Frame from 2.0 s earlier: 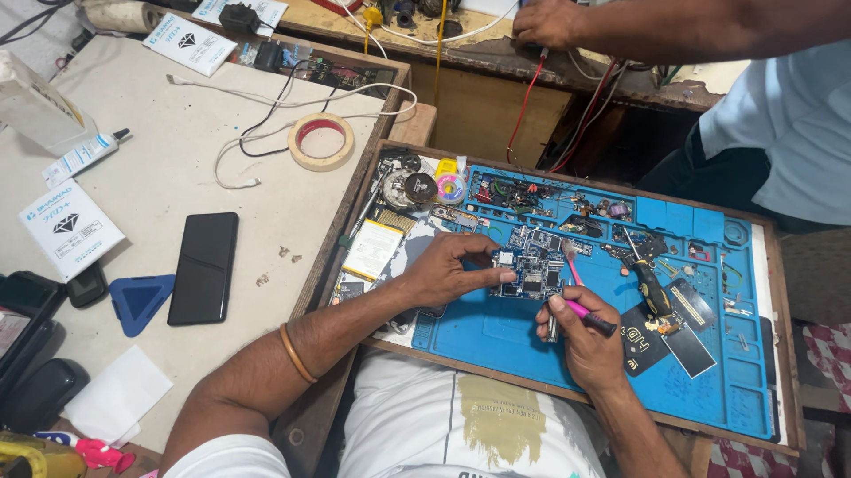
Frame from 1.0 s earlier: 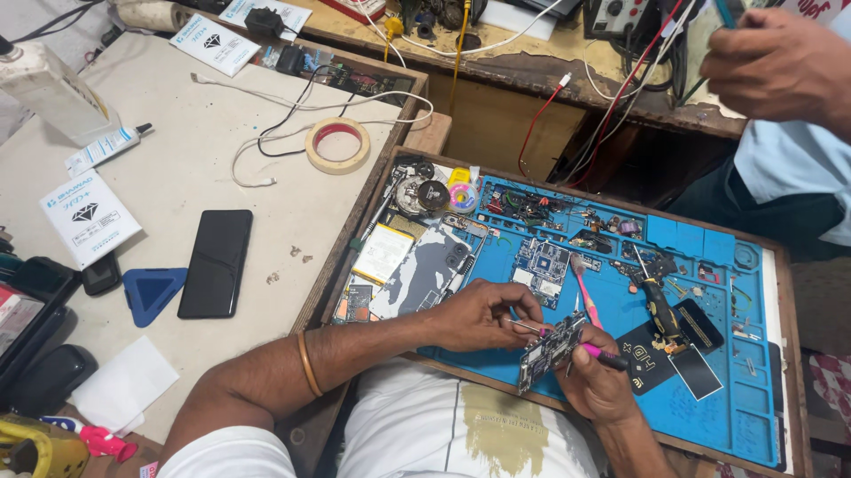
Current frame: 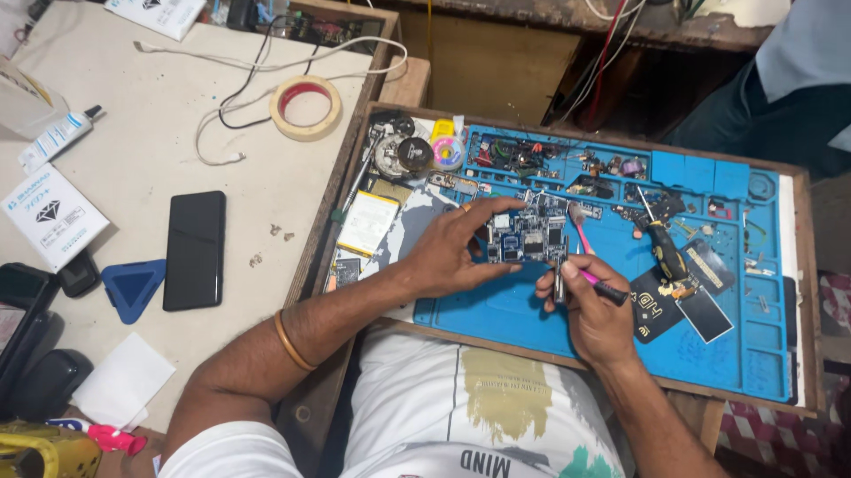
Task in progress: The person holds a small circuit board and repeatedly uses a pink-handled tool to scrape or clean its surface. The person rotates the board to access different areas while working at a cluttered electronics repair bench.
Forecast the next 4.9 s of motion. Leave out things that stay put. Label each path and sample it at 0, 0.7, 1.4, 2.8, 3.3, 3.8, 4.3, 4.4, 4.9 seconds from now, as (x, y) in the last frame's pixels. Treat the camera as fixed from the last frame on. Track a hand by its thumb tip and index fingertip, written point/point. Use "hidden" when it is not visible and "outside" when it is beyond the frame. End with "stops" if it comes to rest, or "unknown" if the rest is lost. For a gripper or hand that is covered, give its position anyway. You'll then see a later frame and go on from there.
small blue circuit board with metal connector: (528, 238) (526, 233) (521, 224) (530, 261) (543, 252) (539, 255) stops
left hand: (513, 272)/(521, 205) (517, 273)/(516, 200) (511, 261)/(506, 189) (505, 303)/(531, 228) (501, 238)/(518, 230) (504, 244)/(507, 253) (504, 248)/(506, 258) (504, 249)/(507, 258) (505, 251)/(512, 255)

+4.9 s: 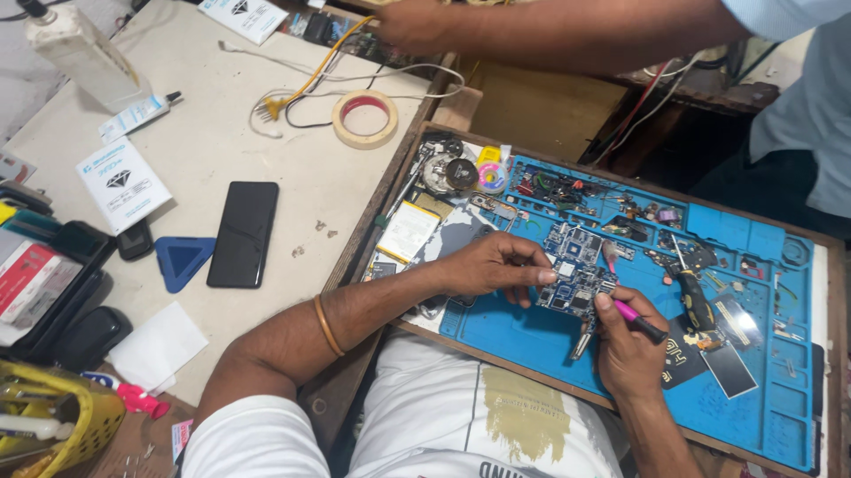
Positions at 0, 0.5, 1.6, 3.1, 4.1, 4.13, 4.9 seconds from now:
small blue circuit board with metal connector: (576, 289) (573, 292) (572, 293) (571, 291) (609, 264) (608, 263) (564, 280)
pink and black handled tool: (632, 316) (628, 319) (634, 323) (630, 319) (653, 313) (651, 311) (620, 315)
left hand: (547, 278)/(551, 283) (546, 282)/(549, 280) (323, 24)/(316, 14) (419, 83)/(414, 32) (618, 249)/(613, 244) (614, 249)/(610, 244) (548, 314)/(543, 240)
right hand: (603, 300)/(596, 292) (599, 302)/(593, 295) (602, 307)/(602, 301) (602, 303)/(595, 299) (627, 295)/(626, 276) (623, 296)/(623, 276) (585, 308)/(594, 279)

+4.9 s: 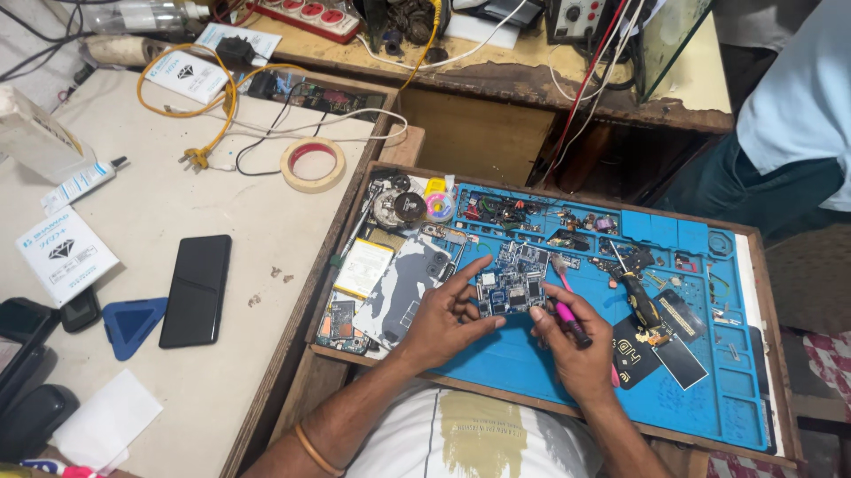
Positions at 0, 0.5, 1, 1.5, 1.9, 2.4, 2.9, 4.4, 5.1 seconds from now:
small blue circuit board with metal connector: (512, 291) (511, 290) (509, 290) (499, 279) (502, 279) (509, 280) (506, 278) (502, 280) (522, 306)
left hand: (500, 325)/(488, 256) (501, 322)/(488, 261) (500, 324)/(487, 266) (493, 310)/(468, 246) (492, 310)/(465, 244) (487, 305)/(478, 252) (471, 293)/(475, 255) (465, 283)/(472, 254) (493, 309)/(504, 281)
right hand: (535, 315)/(541, 287) (536, 312)/(548, 286) (540, 309)/(540, 287) (536, 311)/(537, 289) (534, 312)/(536, 290) (540, 307)/(544, 286) (534, 310)/(540, 290) (542, 308)/(544, 292) (555, 302)/(549, 299)

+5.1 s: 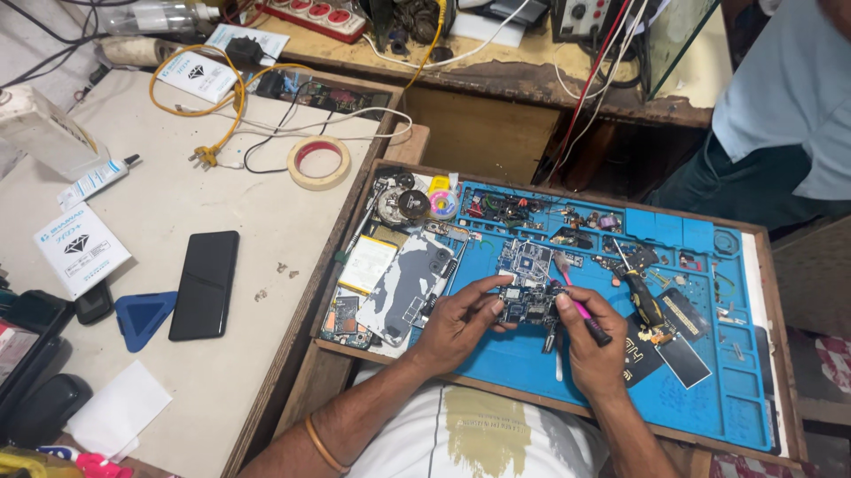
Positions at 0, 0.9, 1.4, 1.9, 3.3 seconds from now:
small blue circuit board with metal connector: (529, 304) (511, 276) (514, 279) (516, 281) (512, 272)
pink and black handled tool: (586, 317) (569, 320) (579, 319) (585, 320) (586, 323)
left hand: (499, 307)/(511, 279) (471, 280)/(475, 252) (479, 286)/(485, 260) (482, 289)/(486, 266) (475, 283)/(476, 256)
right hand: (562, 300)/(556, 297) (538, 311)/(548, 292) (551, 303)/(551, 289) (556, 302)/(555, 291) (559, 300)/(563, 286)

